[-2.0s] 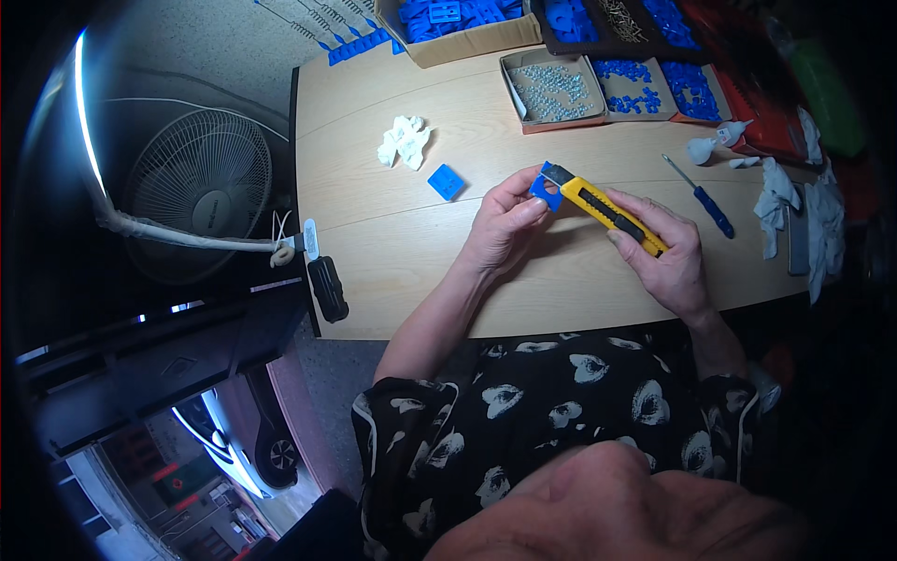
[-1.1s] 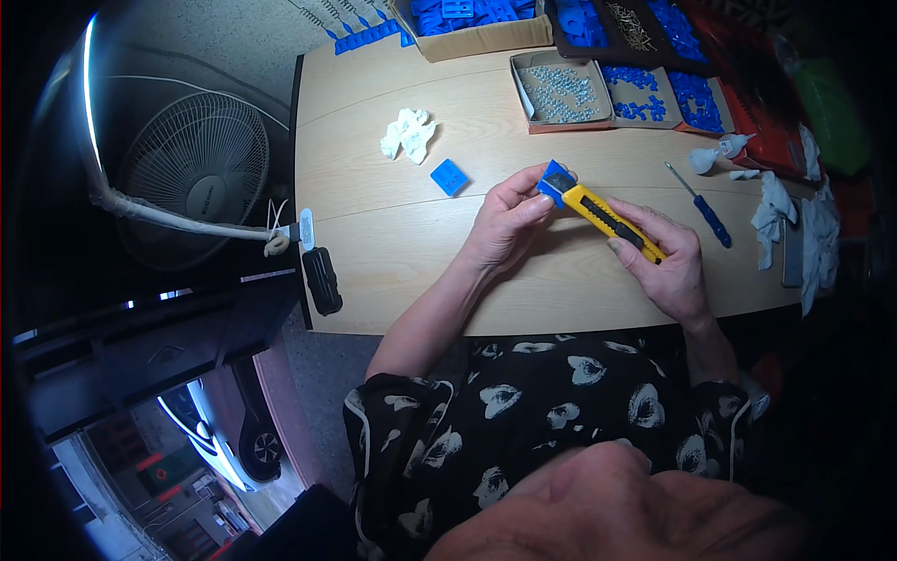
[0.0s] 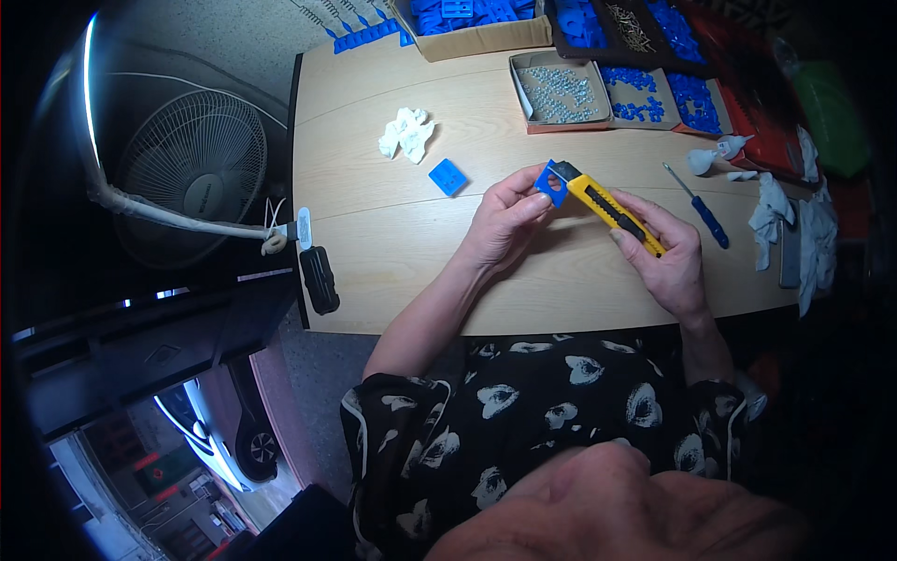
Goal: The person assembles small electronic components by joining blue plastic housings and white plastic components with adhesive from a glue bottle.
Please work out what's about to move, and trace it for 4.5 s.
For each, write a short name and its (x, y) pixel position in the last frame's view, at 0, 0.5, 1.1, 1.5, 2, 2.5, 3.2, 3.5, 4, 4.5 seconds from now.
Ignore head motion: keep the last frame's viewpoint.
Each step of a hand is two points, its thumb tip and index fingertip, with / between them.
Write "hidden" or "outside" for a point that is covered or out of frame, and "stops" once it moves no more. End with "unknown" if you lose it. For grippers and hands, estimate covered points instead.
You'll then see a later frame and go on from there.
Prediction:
blue plastic plate with round hole: (552, 184) (563, 194) (564, 191) (565, 194) (555, 189) (544, 193) (543, 197) stops
yellow utility knife: (608, 209) (624, 214) (614, 206) (616, 204) (621, 171) (595, 197) (596, 199) (598, 199) (598, 189) (599, 191)
left hand: (544, 196)/(556, 170) (553, 197)/(561, 185) (558, 202)/(561, 197) (559, 202)/(561, 197) (548, 194)/(554, 186) (524, 189)/(553, 192) (518, 190)/(548, 197) stops
right hand: (617, 236)/(614, 194) (637, 234)/(633, 192) (643, 230)/(629, 204) (647, 225)/(630, 202) (648, 202)/(637, 176) (617, 217)/(608, 192) (619, 217)/(611, 191) (622, 217)/(614, 189) stops

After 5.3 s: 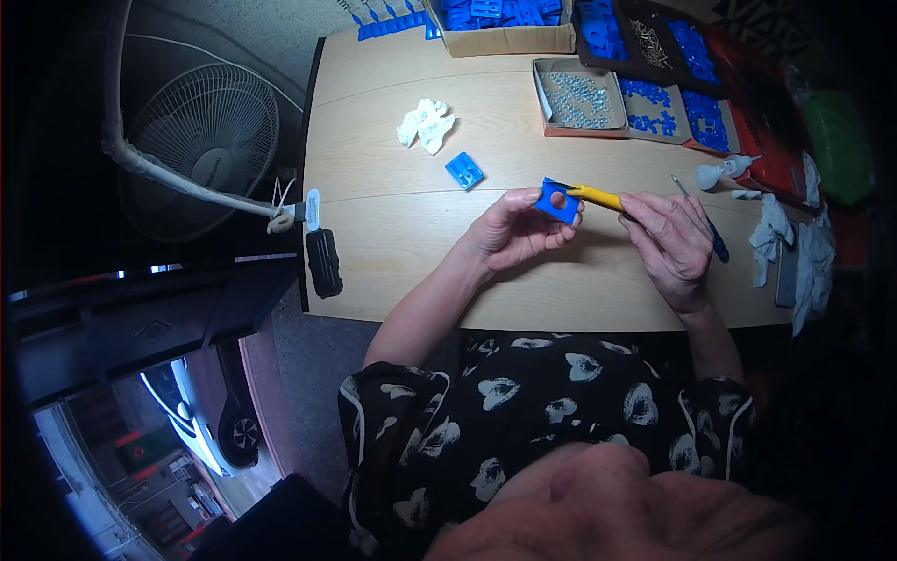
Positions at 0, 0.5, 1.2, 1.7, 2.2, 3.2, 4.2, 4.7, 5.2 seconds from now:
blue plastic plate with round hole: (558, 202) (556, 202) (559, 200) (556, 177) (541, 168) (541, 171) (536, 170) (542, 174) (570, 193)
yellow utility knife: (611, 202) (610, 203) (611, 204) (628, 209) (599, 234) (581, 252) (588, 244) (603, 238) (635, 220)
left hand: (532, 188)/(559, 201) (531, 189)/(558, 201) (536, 193)/(570, 199) (555, 197)/(552, 161) (554, 191)/(531, 151) (544, 187)/(523, 154) (546, 191)/(525, 153) (548, 192)/(530, 156) (567, 212)/(561, 173)
right hand: (632, 222)/(626, 198) (633, 224)/(627, 199) (633, 225)/(628, 195) (634, 239)/(641, 198) (605, 264)/(609, 226) (602, 269)/(594, 235) (592, 274)/(592, 237) (604, 270)/(604, 231) (642, 240)/(638, 204)

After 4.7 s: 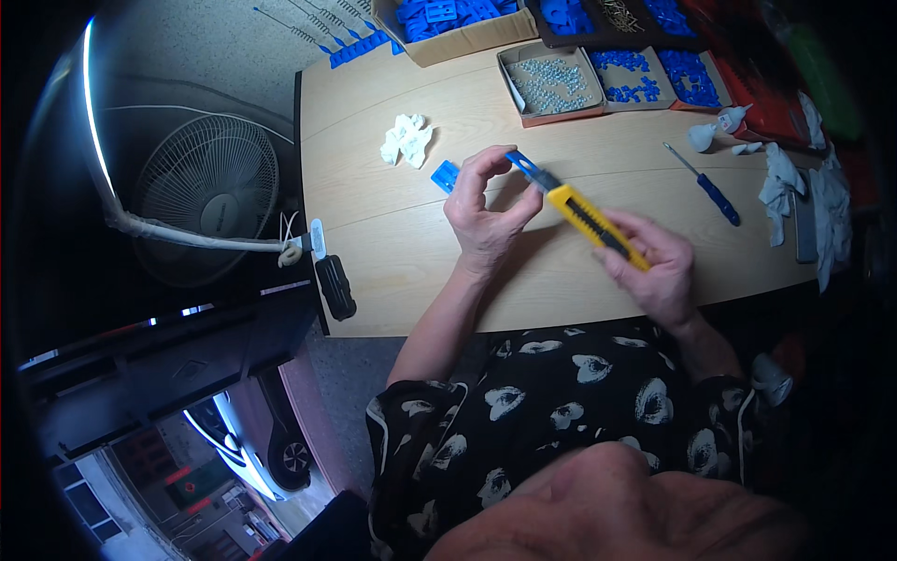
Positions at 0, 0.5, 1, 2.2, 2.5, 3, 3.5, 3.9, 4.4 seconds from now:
blue plastic plate with round hole: (526, 167) (557, 182) (561, 182) (577, 187) (559, 181) (563, 186) (552, 171) (540, 177) (564, 188)
yellow utility knife: (593, 224) (624, 199) (629, 203) (765, 215) (752, 194) (747, 207) stops
left hand: (536, 185)/(509, 152) (558, 201)/(543, 163) (563, 206)/(550, 168) (579, 216)/(569, 177) (566, 207)/(550, 170) (568, 204)/(548, 172) (560, 197)/(537, 162) (526, 198)/(540, 145) (553, 213)/(560, 158)
right hand: (603, 257)/(597, 216) (639, 218)/(628, 180) (648, 223)/(638, 185) (770, 225)/(773, 205) (753, 207)/(763, 193) (578, 209)/(581, 192) (606, 170)/(618, 178) (607, 174)/(595, 176) (585, 193)/(574, 200)

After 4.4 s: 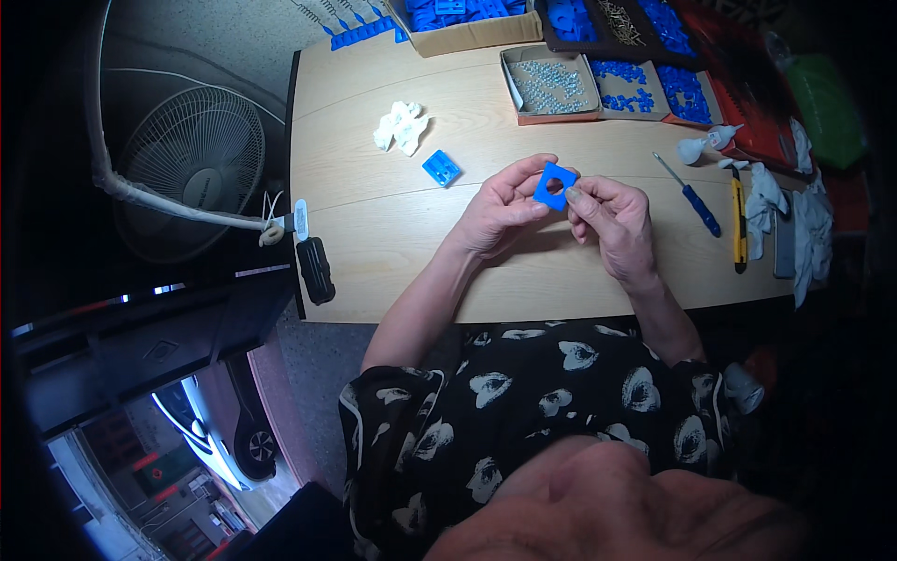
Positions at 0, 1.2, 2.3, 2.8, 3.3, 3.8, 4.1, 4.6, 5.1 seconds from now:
blue plastic plate with round hole: (555, 187) (558, 191) (513, 183) (507, 172) stops
translucent white glue bottle: (691, 150) (691, 150) (681, 151) (603, 154) (568, 135) stops
left hand: (543, 210)/(553, 158) (547, 197)/(552, 192) (497, 183)/(514, 173) (481, 175)/(509, 158) (487, 171)/(513, 153) stops
right hand: (576, 193)/(564, 199) (571, 186)/(572, 203) (677, 163)/(687, 151) (608, 163)/(595, 143) (580, 123)/(564, 129) (559, 120)/(555, 122) (559, 122)/(556, 127) (557, 128)/(557, 122) (573, 120)/(562, 136)

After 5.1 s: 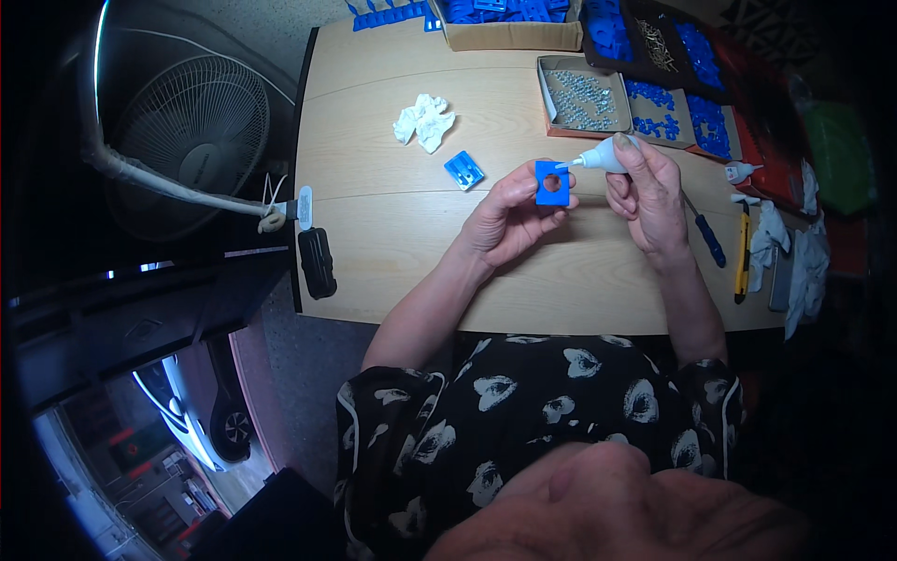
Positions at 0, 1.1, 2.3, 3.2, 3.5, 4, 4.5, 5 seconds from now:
blue plastic plate with round hole: (552, 184) (547, 184) (545, 178) (547, 179) (541, 177) (508, 179) (528, 182) (505, 152)
translucent white glue bottle: (611, 154) (636, 156) (613, 188) (630, 187) (645, 188) (765, 217) (729, 189) (720, 182)
left hand: (530, 181)/(553, 168) (524, 182)/(549, 167) (523, 180)/(547, 161) (524, 178)/(548, 162) (518, 178)/(543, 161) (488, 181)/(514, 161) (505, 188)/(529, 162) (478, 157)/(507, 133)
right hand: (625, 143)/(609, 155) (631, 148)/(617, 157) (614, 177)/(603, 176) (628, 175)/(616, 177) (646, 176)/(624, 182) (734, 218)/(727, 192) (705, 194)/(719, 178) (714, 179)/(730, 165)

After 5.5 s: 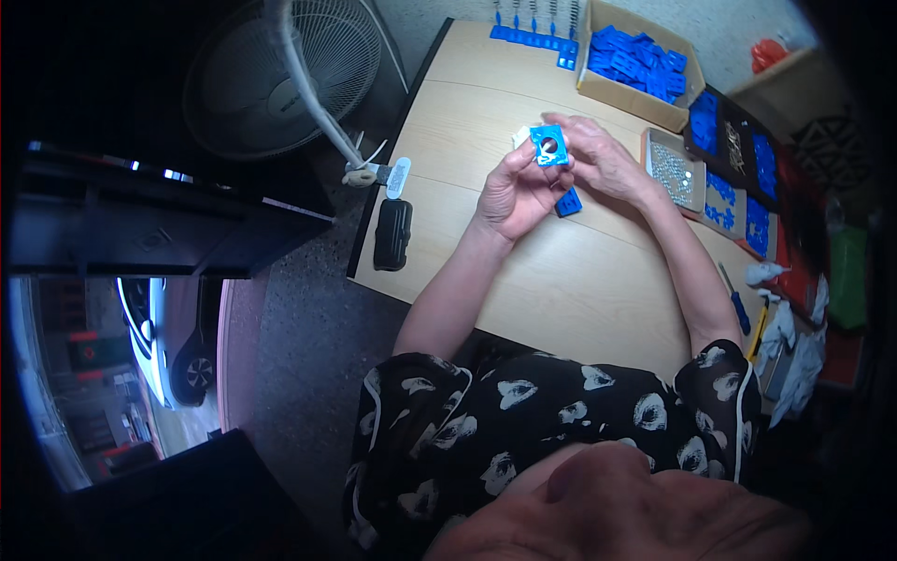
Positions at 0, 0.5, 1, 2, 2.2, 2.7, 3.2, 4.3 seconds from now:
crumpled white tissue: (523, 137) (604, 173) (564, 190) (572, 197) (568, 195) (568, 199) (575, 200) (628, 165)
left hand: (524, 147)/(549, 131) (515, 143)/(533, 123) (538, 158)/(549, 133) (532, 155)/(549, 133) (533, 155)/(552, 137) (524, 157)/(548, 140) stops
right hand: (572, 158)/(556, 129) (608, 188)/(600, 158) (573, 219)/(562, 172) (577, 220)/(574, 179) (571, 215)/(567, 176) (573, 219)/(569, 180) (578, 219)/(575, 180) (615, 181)/(628, 147)

